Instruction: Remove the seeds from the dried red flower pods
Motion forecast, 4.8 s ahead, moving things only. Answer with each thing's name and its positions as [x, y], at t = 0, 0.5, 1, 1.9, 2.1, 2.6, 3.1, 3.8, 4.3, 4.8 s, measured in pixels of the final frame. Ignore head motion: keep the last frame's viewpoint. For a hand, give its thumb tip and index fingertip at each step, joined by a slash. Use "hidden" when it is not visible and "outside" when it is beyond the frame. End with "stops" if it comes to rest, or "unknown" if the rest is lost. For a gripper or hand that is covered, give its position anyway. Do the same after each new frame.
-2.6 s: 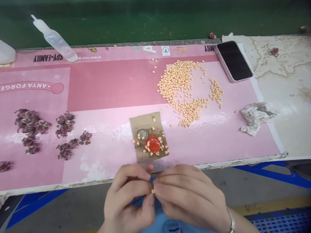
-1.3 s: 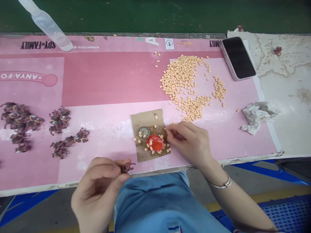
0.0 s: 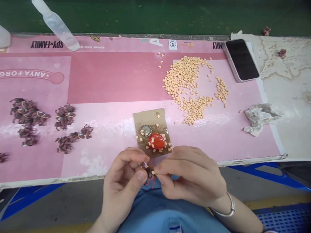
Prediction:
dark red pod-like piece: [148, 174] [153, 166] [124, 73] [156, 0] stops
dark red pod-like piece: [74, 137] [74, 137] hidden hidden hidden hidden [85, 137] [127, 160] [145, 169] [149, 175]
small beige seed: [154, 172] [153, 165] hidden hidden hidden hidden hidden hidden hidden hidden
small beige seed: hidden hidden hidden hidden hidden [184, 129] [166, 128] [162, 156] [160, 172] [161, 177]
left hand: [145, 166]/[145, 162] [148, 163]/[140, 171] [104, 82]/[90, 78] [120, 65]/[116, 63] [96, 116]/[99, 109] [95, 150]/[95, 141] [94, 139]/[87, 129] [117, 155]/[127, 150] [145, 173]/[142, 165] [142, 181]/[143, 172]
right hand: [159, 159]/[155, 175] [161, 169]/[147, 166] [200, 123]/[195, 124] [209, 121]/[200, 123] [206, 119]/[198, 122] [192, 126]/[185, 132] [173, 127]/[169, 132] [172, 145]/[167, 160] [161, 166]/[161, 178] [153, 176]/[159, 186]

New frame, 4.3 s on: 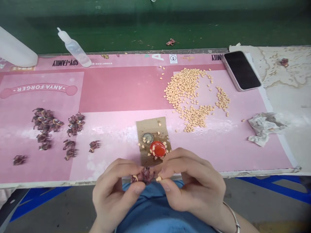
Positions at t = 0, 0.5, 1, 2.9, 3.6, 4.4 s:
dark red pod-like piece: [145, 175] [149, 180] [141, 189] [123, 45] [186, 43] [186, 43]
dark red pod-like piece: [94, 146] [94, 146] [94, 146] [94, 146] [94, 146] [152, 190]
small beige seed: [159, 179] [160, 183] [155, 188] hidden hidden hidden
small beige seed: hidden hidden hidden [191, 134] [168, 136] [157, 183]
left hand: [145, 179]/[143, 172] [142, 187]/[144, 178] [133, 188]/[141, 179] [126, 43]/[120, 37] [91, 151]/[93, 143] [156, 193]/[145, 183]
right hand: [161, 173]/[159, 184] [153, 182]/[157, 192] [158, 177]/[157, 191] [198, 133]/[190, 138] [175, 134]/[169, 139] [160, 171]/[157, 183]

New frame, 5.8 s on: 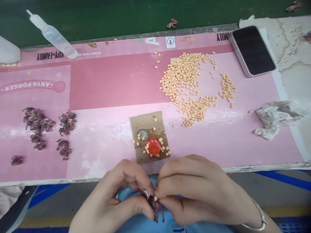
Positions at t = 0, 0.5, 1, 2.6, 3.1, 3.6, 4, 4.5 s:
dark red pod-like piece: [154, 204] [144, 179] [116, 41] [163, 23] stops
dark red pod-like piece: [65, 153] [65, 153] hidden hidden hidden hidden [85, 156] [84, 160]
dark red pod-like piece: [63, 144] [63, 144] hidden hidden hidden hidden [85, 142] [85, 142]
small beige seed: hidden hidden hidden hidden hidden hidden [179, 143] [165, 131]
left hand: [155, 203]/[146, 190] [146, 173]/[150, 178] [111, 44]/[104, 40] unknown
right hand: [161, 181]/[161, 198] [188, 152]/[168, 155] [208, 120]/[201, 119] [211, 128]/[204, 132] [207, 148]/[198, 150] [207, 152]/[201, 154] [187, 141]/[182, 146] [172, 130]/[167, 136]

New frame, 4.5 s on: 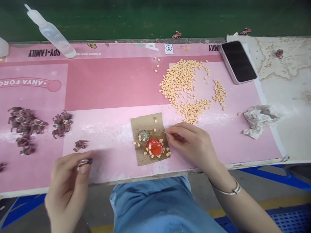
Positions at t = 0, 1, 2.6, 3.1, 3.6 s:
dark red pod-like piece: [85, 162] [155, 190] [116, 36] [137, 28] [137, 28]
small beige seed: [165, 132] [164, 184] hidden hidden hidden
left hand: [88, 164]/[90, 155] [147, 181]/[136, 172] [112, 17]/[107, 29] [106, 51]/[101, 53] [80, 148]/[73, 140]
right hand: [172, 131]/[167, 137] [168, 171]/[165, 192] [201, 132]/[191, 134] [203, 133]/[193, 133] [183, 130]/[180, 137]

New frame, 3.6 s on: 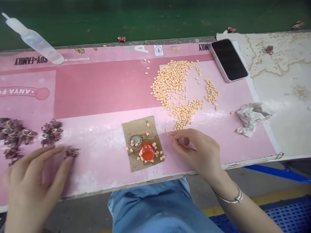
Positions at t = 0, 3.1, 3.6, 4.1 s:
dark red pod-like piece: [72, 153] hidden [116, 31] [116, 31]
right hand: [175, 134]/[172, 140] [199, 122]/[191, 126] [204, 120]/[198, 120] [201, 121]/[199, 124]

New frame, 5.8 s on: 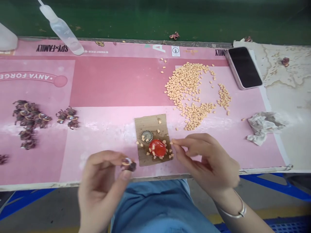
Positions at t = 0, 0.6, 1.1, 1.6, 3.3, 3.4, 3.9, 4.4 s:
dark red pod-like piece: [128, 165] [153, 175] [155, 163] [134, 85] [148, 24] stops
dark red pod-like piece: hidden hidden hidden hidden [69, 121] [70, 122] [74, 129] [80, 137]
left hand: [126, 164]/[120, 156] [150, 176]/[150, 163] [154, 166]/[149, 157] [125, 95]/[116, 91] [77, 120]/[74, 117] [77, 121]/[74, 119] unknown

